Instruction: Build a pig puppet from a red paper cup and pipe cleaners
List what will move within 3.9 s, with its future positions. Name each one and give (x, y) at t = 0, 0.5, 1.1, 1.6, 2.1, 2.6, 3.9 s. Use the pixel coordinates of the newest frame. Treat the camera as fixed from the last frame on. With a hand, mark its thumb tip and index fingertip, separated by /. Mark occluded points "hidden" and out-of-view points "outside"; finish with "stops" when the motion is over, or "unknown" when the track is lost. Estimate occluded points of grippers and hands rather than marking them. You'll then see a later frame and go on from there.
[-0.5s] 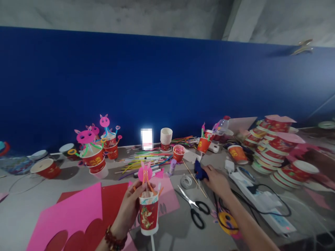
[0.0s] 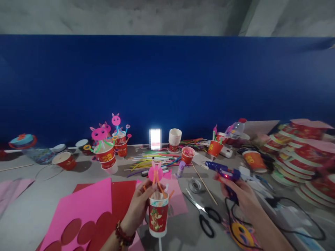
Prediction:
red paper cup puppet with pink head and orange limbs: (158, 210) (160, 220) stops
blue hot glue gun: (225, 174) (195, 193) (192, 192) (192, 192) (192, 192) hidden (198, 199)
left hand: (157, 184)/(159, 184) (160, 190)/(162, 191) stops
right hand: (220, 176)/(215, 179) (190, 199)/(191, 199) (187, 196)/(189, 201) stops

